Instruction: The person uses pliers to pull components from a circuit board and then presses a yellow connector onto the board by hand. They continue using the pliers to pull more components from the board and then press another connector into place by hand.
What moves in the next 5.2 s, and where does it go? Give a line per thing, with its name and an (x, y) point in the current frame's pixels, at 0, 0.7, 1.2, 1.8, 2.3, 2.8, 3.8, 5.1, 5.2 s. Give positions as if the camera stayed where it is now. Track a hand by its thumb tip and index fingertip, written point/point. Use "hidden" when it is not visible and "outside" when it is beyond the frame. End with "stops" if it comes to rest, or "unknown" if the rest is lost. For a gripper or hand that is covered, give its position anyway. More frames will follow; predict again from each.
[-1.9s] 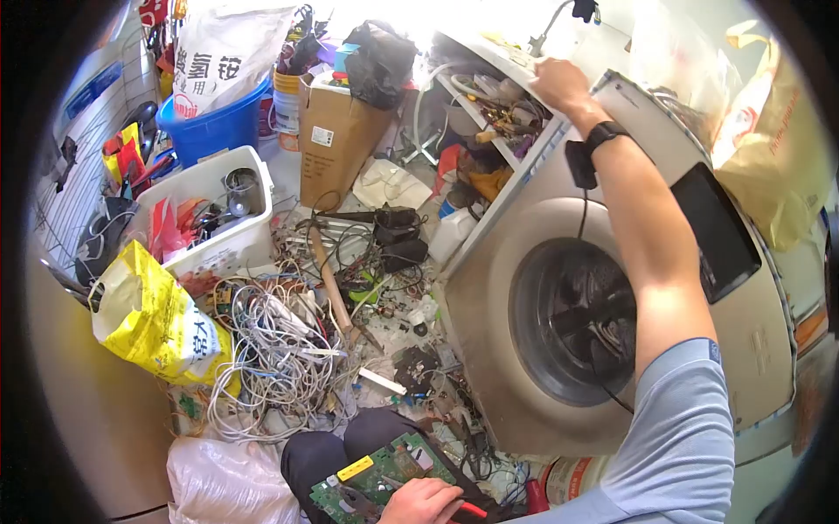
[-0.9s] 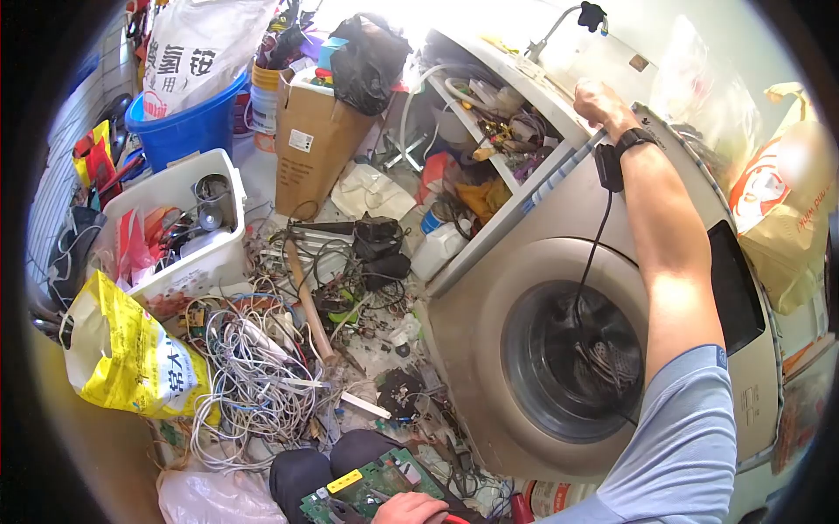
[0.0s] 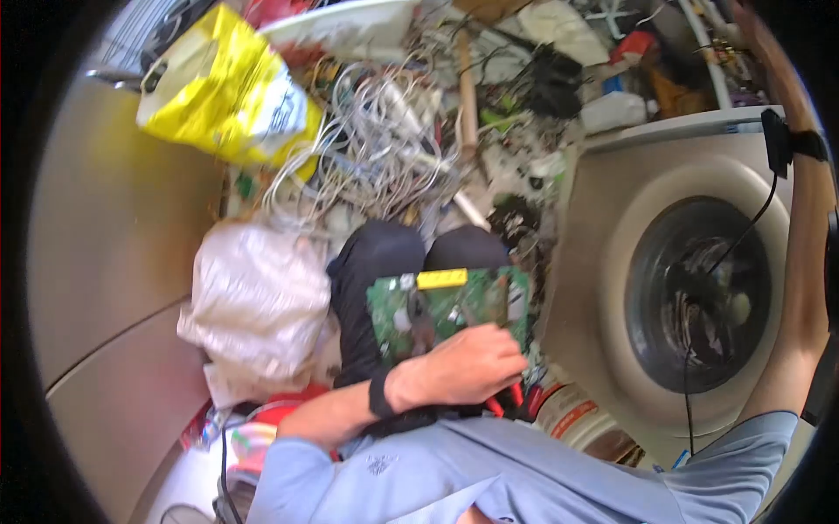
red-handled needle-nose pliers: (505, 397) hidden hidden (482, 422) stops
small silver metal component: hidden hidden hidden (468, 408) (458, 414) (465, 412) (470, 405) (470, 405) (442, 404)
left hand: (511, 383)/(517, 369) (497, 436)/(497, 424) (490, 450)/(493, 439) (476, 444)/(479, 438) (452, 418)/(458, 406) (452, 412)/(459, 409) (462, 411)/(466, 402) (462, 412)/(462, 402) (437, 409)/(435, 399)

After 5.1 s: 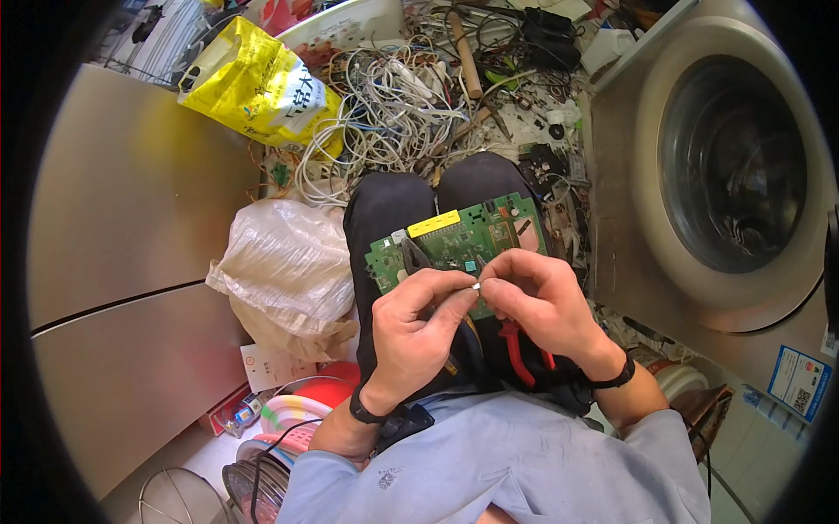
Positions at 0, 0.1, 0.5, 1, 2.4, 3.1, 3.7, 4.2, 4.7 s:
red-handled needle-nose pliers: (513, 334) (513, 334) (508, 325) (544, 337) (519, 316) (506, 330) (522, 317) (534, 316) (553, 313)
blue and yellow combination pliers: (417, 261) (417, 261) (417, 261) (417, 261) (417, 261) (417, 261) (433, 300) (411, 328) (493, 363)
small silver metal component: (477, 286) (439, 279) (387, 268) (392, 279) (436, 288) (440, 275) (468, 257) (491, 249) (535, 239)
left hand: (468, 297)/(467, 283) (432, 285)/(429, 272) (378, 273)/(384, 265) (382, 282)/(391, 275) (415, 292)/(431, 292) (425, 287)/(434, 282) (442, 322)/(407, 327) (421, 355)/(432, 329) (495, 413)/(520, 394)
right hand: (486, 290)/(481, 290) (492, 298)/(499, 286) (505, 360)/(521, 304) (522, 375)/(505, 342) (531, 320)/(527, 296) (504, 350)/(503, 334) (521, 336)/(526, 324) (526, 339)/(525, 329) (540, 336)/(535, 332)

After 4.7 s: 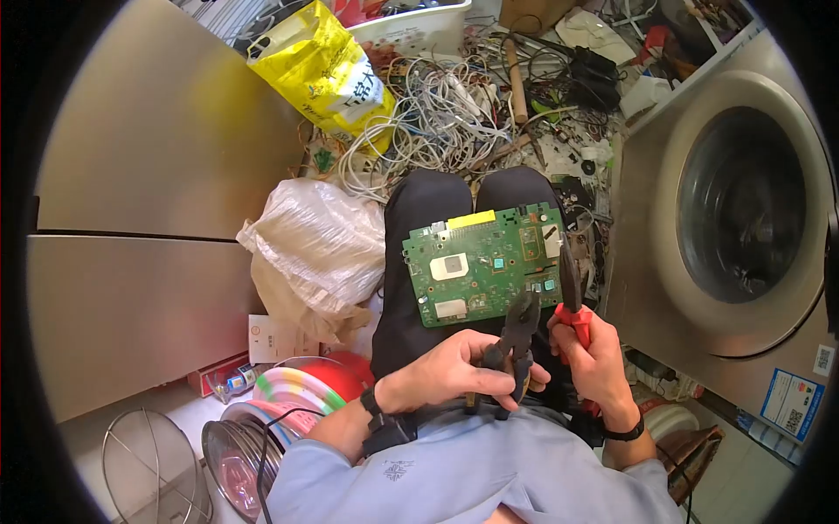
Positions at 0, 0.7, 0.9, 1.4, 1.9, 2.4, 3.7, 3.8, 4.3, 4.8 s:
red-handled needle-nose pliers: (572, 310) (580, 301) (579, 304) (581, 302) (579, 303) (575, 302) (564, 311) (563, 311) (567, 300) (553, 315)
blue and yellow combination pliers: (513, 348) (513, 311) (514, 309) (515, 307) (512, 301) (519, 296) (527, 301) (523, 296) (501, 291) (508, 295)
small silver metal component: (564, 242) (552, 234) (547, 239) (542, 240) (542, 235) (544, 231) (546, 238) (541, 234) (533, 232) (525, 231)
left hand: (513, 388)/(536, 376) (516, 376)/(525, 354) (520, 370)/(527, 350) (525, 358)/(526, 345) (520, 341)/(507, 312) (531, 336)/(524, 302) (531, 348)/(542, 316) (532, 343)/(536, 311) (517, 331)/(514, 307) (524, 339)/(522, 299)
right hand: (557, 331)/(553, 326) (578, 315)/(583, 301) (578, 321)/(585, 303) (583, 317)/(591, 305) (580, 317)/(587, 305) (572, 316)/(579, 305) (554, 330)/(550, 333) (554, 333)/(550, 329) (567, 319)/(574, 296) (548, 344)/(530, 352)

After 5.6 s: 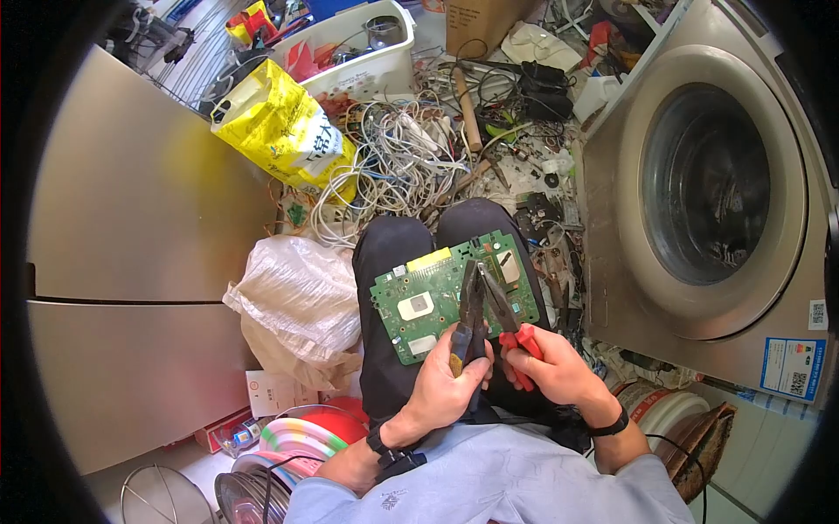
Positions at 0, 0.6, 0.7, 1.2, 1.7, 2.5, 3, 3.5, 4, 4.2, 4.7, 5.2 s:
red-handled needle-nose pliers: (514, 333) (525, 330) (515, 343) (507, 343) (503, 342) (504, 341) (507, 340) (506, 332) (507, 321) (506, 324) (521, 325) (526, 310)
blue and yellow combination pliers: (469, 326) (463, 324) (454, 322) (447, 326) (449, 324) (463, 335) (466, 335) (463, 331) (454, 323) (453, 325) (468, 332) (453, 332)
small silver metal component: (480, 266) (491, 272) (485, 282) (464, 283) (464, 280) (467, 271) (473, 273) (468, 266) (459, 265) (456, 269) (472, 278) (452, 286)
left hand: (486, 364)/(484, 327) (485, 361)/(480, 329) (480, 359)/(474, 326) (471, 361)/(469, 335) (472, 355)/(470, 335) (482, 373)/(485, 338) (486, 374)/(487, 338) (482, 367)/(484, 337) (474, 355)/(472, 339) (472, 356)/(472, 340) (474, 355)/(450, 350) (424, 300)/(422, 288)
right hand: (506, 357)/(500, 357) (526, 346)/(532, 328) (519, 363)/(516, 351) (510, 370)/(507, 355) (511, 364)/(508, 348) (504, 368)/(486, 364) (508, 367)/(488, 362) (499, 357)/(492, 358) (507, 338)/(514, 328) (509, 336)/(514, 327) (524, 338)/(531, 331) (544, 316)/(547, 310)

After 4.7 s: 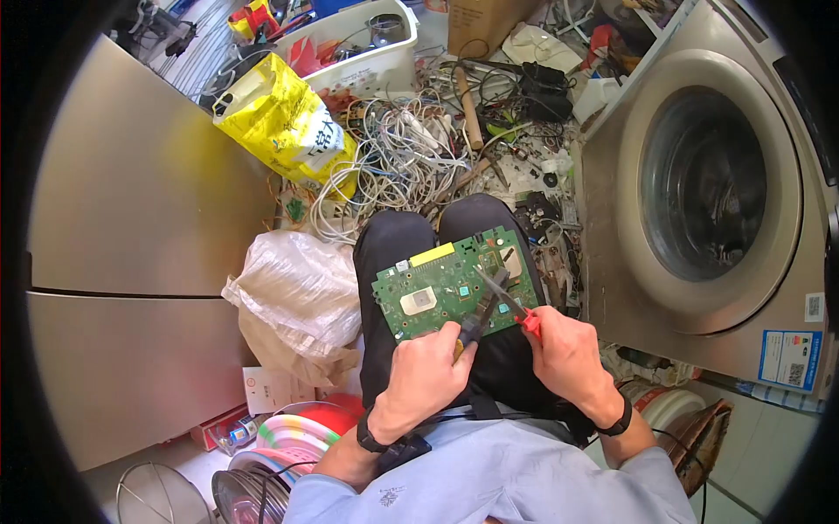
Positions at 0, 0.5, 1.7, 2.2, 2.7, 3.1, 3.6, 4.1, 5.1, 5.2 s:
red-handled needle-nose pliers: (526, 317) (530, 302) (534, 299) (546, 289) (525, 300) (516, 308) (518, 317) (515, 335) (487, 375) (487, 375)
small silver metal component: (477, 270) (457, 278) (462, 301) (485, 276) (451, 298) (450, 310) (450, 303) (411, 269) (485, 283) (485, 280)
left hand: (478, 347)/(454, 342) (432, 290)/(430, 278) (459, 285)/(466, 300) (407, 288)/(413, 284) (438, 299)/(436, 288) (446, 309)/(445, 310) (447, 302)/(451, 305) (395, 267)/(410, 267) (479, 283)/(492, 291) (479, 281)/(493, 287)
right hand: (528, 330)/(535, 323) (548, 308)/(551, 302) (546, 292)/(552, 280) (557, 291)/(553, 276) (536, 298)/(540, 283) (529, 303)/(531, 281) (538, 315)/(535, 285) (521, 338)/(526, 318) (491, 303)/(488, 285) (493, 297)/(491, 279)

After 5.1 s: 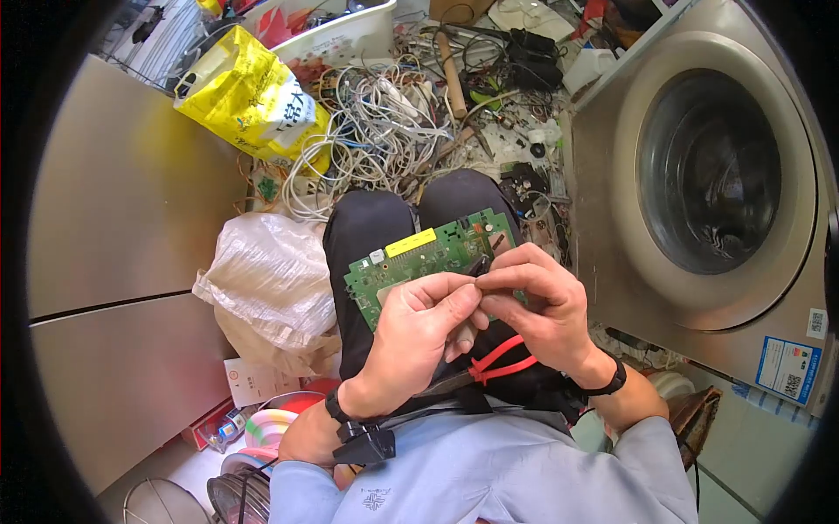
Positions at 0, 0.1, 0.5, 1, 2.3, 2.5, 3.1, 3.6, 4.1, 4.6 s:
green circuit board: (433, 262) (433, 262) (433, 262) (433, 262) (433, 262) (433, 262) (433, 262) (433, 262) (433, 262) (443, 278)
blue and yellow combination pliers: (478, 266) (478, 266) (478, 266) (478, 266) (478, 266) (478, 266) (478, 266) (478, 266) (478, 266) (449, 331)
left hand: (469, 283)/(483, 290) (470, 280)/(485, 285) (464, 282)/(489, 281) (485, 279)/(504, 268) (478, 109)/(481, 117) (487, 107)/(484, 109) (498, 108)/(495, 110) (475, 103)/(470, 112) (403, 165)/(403, 165) (372, 259)/(362, 243)
right hand: (483, 305)/(479, 285) (485, 298)/(483, 278) (493, 289)/(486, 272) (510, 267)/(512, 253) unknown

